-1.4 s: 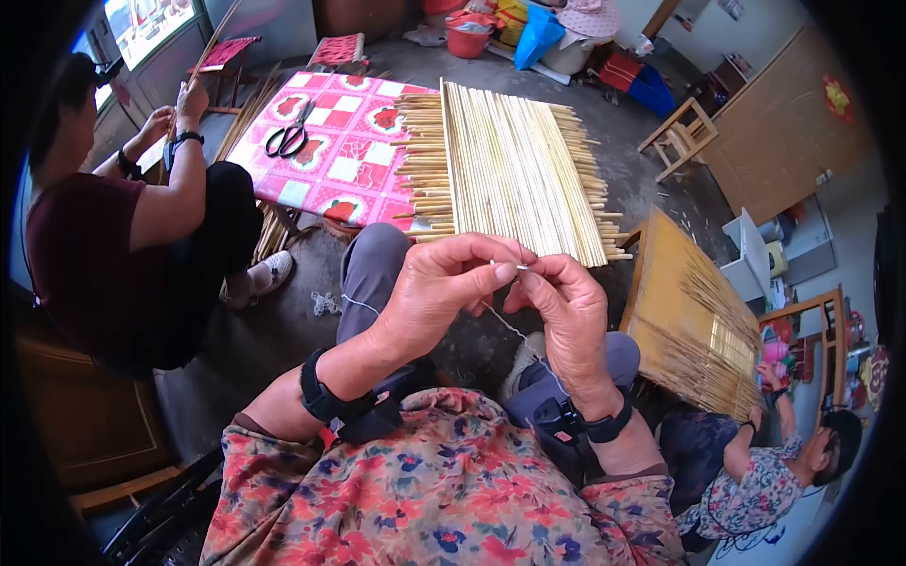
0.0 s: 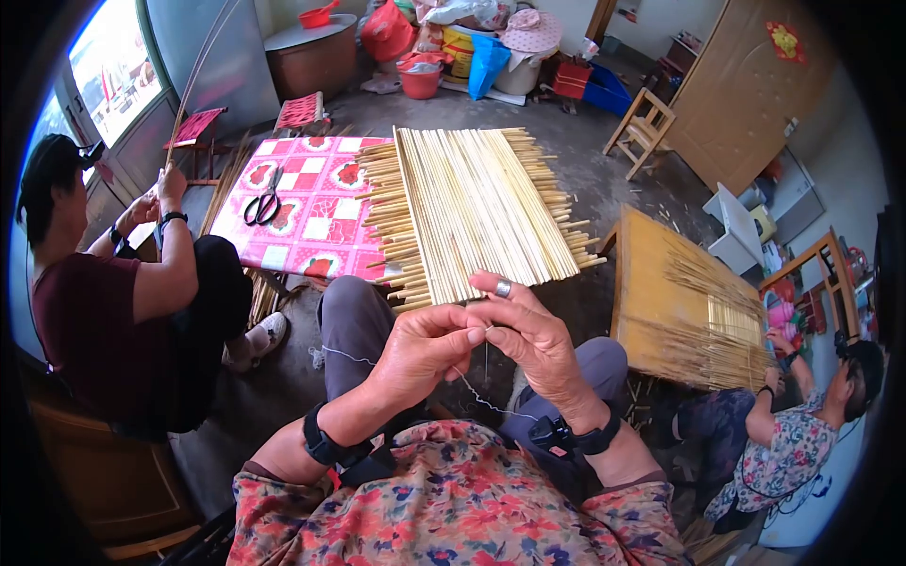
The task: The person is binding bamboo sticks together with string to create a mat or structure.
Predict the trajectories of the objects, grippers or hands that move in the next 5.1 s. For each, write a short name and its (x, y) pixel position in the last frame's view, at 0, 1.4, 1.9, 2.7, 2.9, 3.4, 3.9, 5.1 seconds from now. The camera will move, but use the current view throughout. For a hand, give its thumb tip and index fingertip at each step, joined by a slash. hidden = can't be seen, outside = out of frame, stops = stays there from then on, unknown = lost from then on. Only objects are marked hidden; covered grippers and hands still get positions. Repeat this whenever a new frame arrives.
white string: (478, 398) (454, 382) (428, 370) (364, 370) (338, 363) (316, 354) (327, 356) (332, 360)
metal sewing needle: (486, 359) (459, 320) (442, 297) (354, 313) (329, 308) (310, 304) (317, 305) (322, 308)
left hand: (475, 330)/(484, 327) (439, 302)/(444, 301) (420, 301)/(426, 301) (335, 311)/(334, 314) (311, 310)/(312, 312) (292, 304)/(294, 306) (297, 308)/(301, 312) (300, 311)/(303, 315)
right hand: (482, 339)/(472, 316) (469, 315)/(462, 312) (450, 310)/(446, 306) (363, 311)/(359, 313) (337, 309)/(335, 312) (317, 306)/(315, 309) (324, 312)/(324, 312) (328, 318)/(327, 317)

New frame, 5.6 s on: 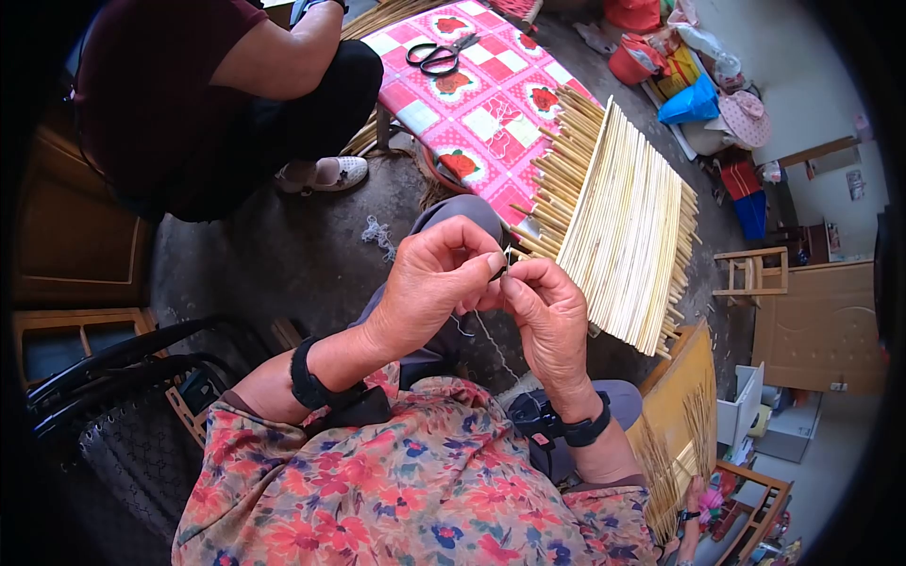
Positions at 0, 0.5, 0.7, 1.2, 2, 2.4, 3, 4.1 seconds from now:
white string: (494, 345) (498, 346) (501, 348) (536, 382) (599, 441) (595, 435) (618, 439) (634, 421)
metal sewing needle: (509, 262) (511, 261) (512, 264) hidden hidden hidden hidden (667, 379)
left hand: (496, 258)/(496, 261) (501, 256)/(500, 259) (503, 257)/(502, 263) (566, 431)/(562, 437) (656, 386)/(669, 379) (676, 351)/(669, 349) (687, 346)/(686, 345) (689, 350)/(683, 353)

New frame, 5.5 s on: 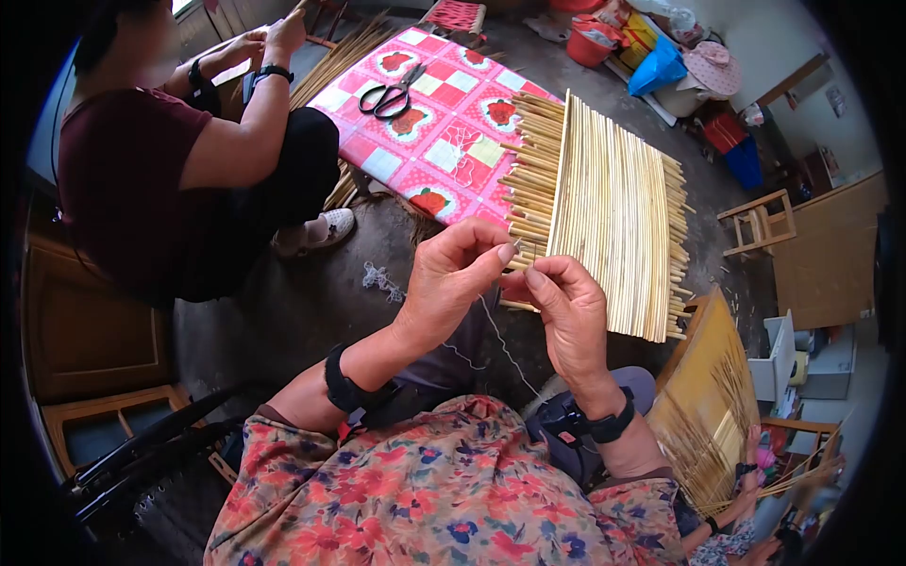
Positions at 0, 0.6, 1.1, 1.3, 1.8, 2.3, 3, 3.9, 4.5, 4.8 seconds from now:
white string: (504, 347) (519, 293) (501, 278) (499, 279) (501, 282) (503, 282) (504, 284) (517, 331) (516, 371) (519, 382)
metal sewing needle: (531, 260) (525, 238) (501, 232) (502, 230) (504, 229) (505, 231) (507, 234) (534, 294) (541, 331) (541, 336)
left hand: (507, 251)/(509, 248) (507, 230)/(507, 229) (492, 220)/(493, 220) (493, 221)/(493, 222) (494, 223)/(495, 224) (497, 222)/(496, 223) (502, 222)/(503, 221) (532, 261)/(534, 263) (547, 297)/(547, 299) (552, 313)/(550, 307)
right hand: (534, 273)/(529, 267) (528, 248)/(522, 246) (506, 239)/(502, 236) stops

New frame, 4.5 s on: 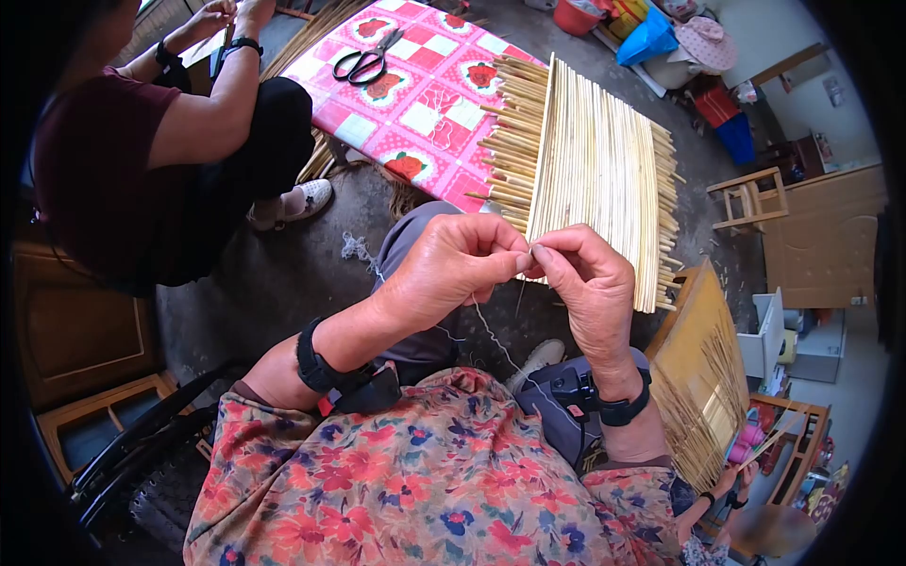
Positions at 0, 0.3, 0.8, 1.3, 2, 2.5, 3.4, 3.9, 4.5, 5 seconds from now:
white string: (494, 338) (498, 350) (502, 367) (526, 383) (559, 406) (602, 380) (729, 433) (777, 399) (786, 409) (778, 382)
metal sewing needle: (521, 294) (520, 300) (531, 322) (570, 339) (600, 340) (640, 376) (779, 458) (813, 497) (837, 457) hidden
left hand: (525, 256)/(527, 260) (532, 275)/(530, 268) (540, 291)/(536, 285) (568, 316)/(563, 307) (609, 316)/(605, 321) (602, 235)/(599, 250) (683, 421)/(672, 428) (801, 297)/(770, 297) (642, 254)/(609, 267) (615, 161)/(595, 175)
right hand: (539, 255)/(538, 247) (543, 260)/(544, 256) (570, 272)/(561, 253) (605, 285)/(595, 268) (614, 342)/(615, 335) (665, 383)/(670, 377) (826, 441)/(831, 420) unknown

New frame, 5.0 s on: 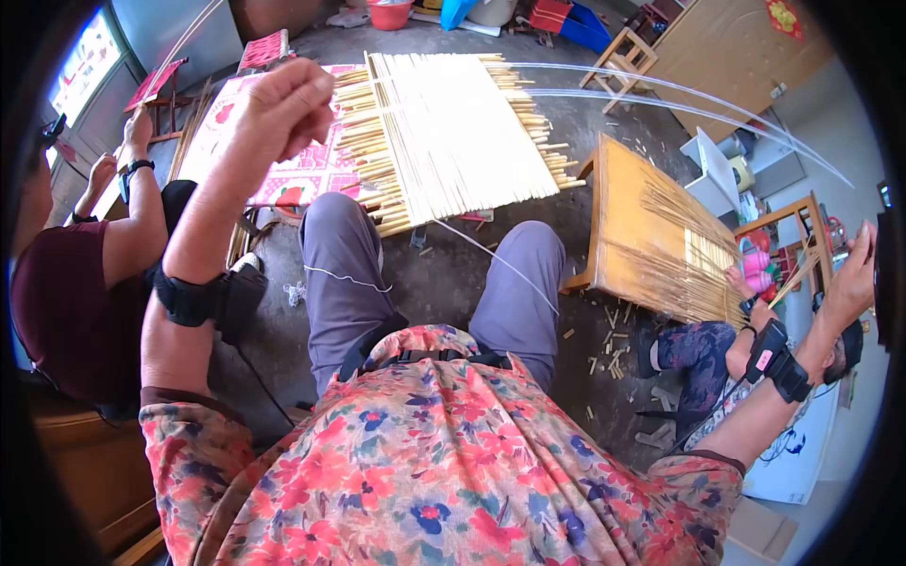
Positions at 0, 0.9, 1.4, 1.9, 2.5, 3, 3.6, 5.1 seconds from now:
white string: (609, 93) (636, 203) (632, 166) (614, 199) (589, 164) (615, 174) (609, 178) (520, 225)
metal sewing needle: (861, 209) (738, 196) (809, 218) (764, 177) (678, 142) (729, 90) (810, 96) hidden
left hand: (313, 67)/(317, 83) (224, 151)/(232, 161) (247, 185)/(246, 194) (267, 179)/(265, 170) (539, 152)/(548, 123) (556, 173)/(559, 187) (559, 191)/(557, 215) (294, 161)/(299, 152)
right hand: (863, 229)/(865, 222) (746, 209)/(747, 209) (820, 229)/(817, 224) (776, 192)/(774, 189) (698, 148)/(695, 147) (743, 105)/(729, 98) (827, 116)/(813, 96) (793, 292)/(789, 291)

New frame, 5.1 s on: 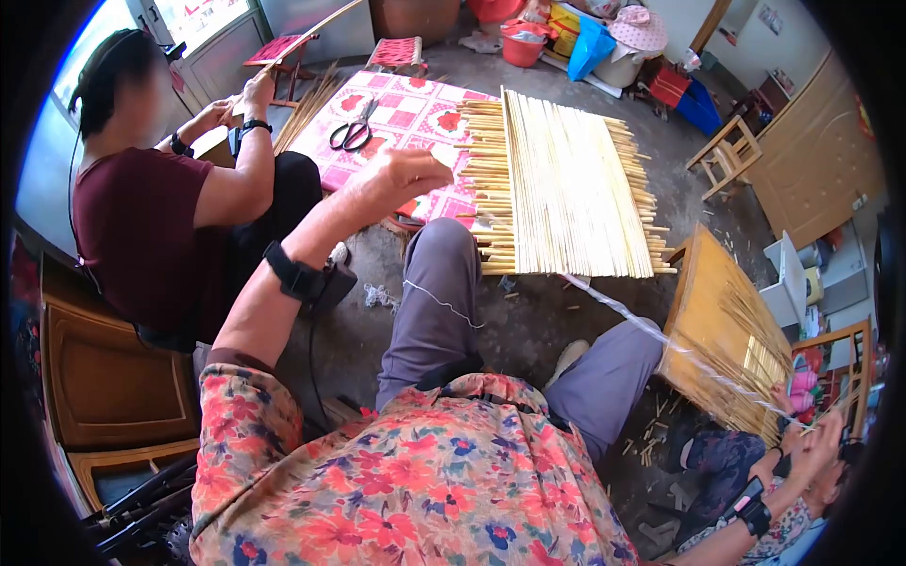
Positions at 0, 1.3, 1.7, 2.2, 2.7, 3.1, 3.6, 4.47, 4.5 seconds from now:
white string: (623, 311) (458, 286) (450, 275) (425, 280) (432, 335) (426, 333) (430, 315) (443, 317) (444, 316)
metal sewing needle: hidden (443, 227) (485, 216) (473, 232) hidden hidden hidden hidden hidden
left hand: (438, 188)/(444, 181) (432, 352)/(451, 339) (418, 353)/(436, 340) (405, 333)/(416, 324) (401, 325)/(410, 315) (392, 324)/(400, 312) (405, 340)/(412, 331) (400, 299)/(405, 275) (399, 299)/(404, 278)
right hand: (825, 423)/(821, 421) (469, 243)/(457, 252) (493, 200)/(483, 205) (477, 243)/(481, 238) (443, 287)/(433, 280) (447, 276)/(447, 272) (470, 272)/(471, 265) (476, 257)/(474, 248) (475, 258)/(473, 249)

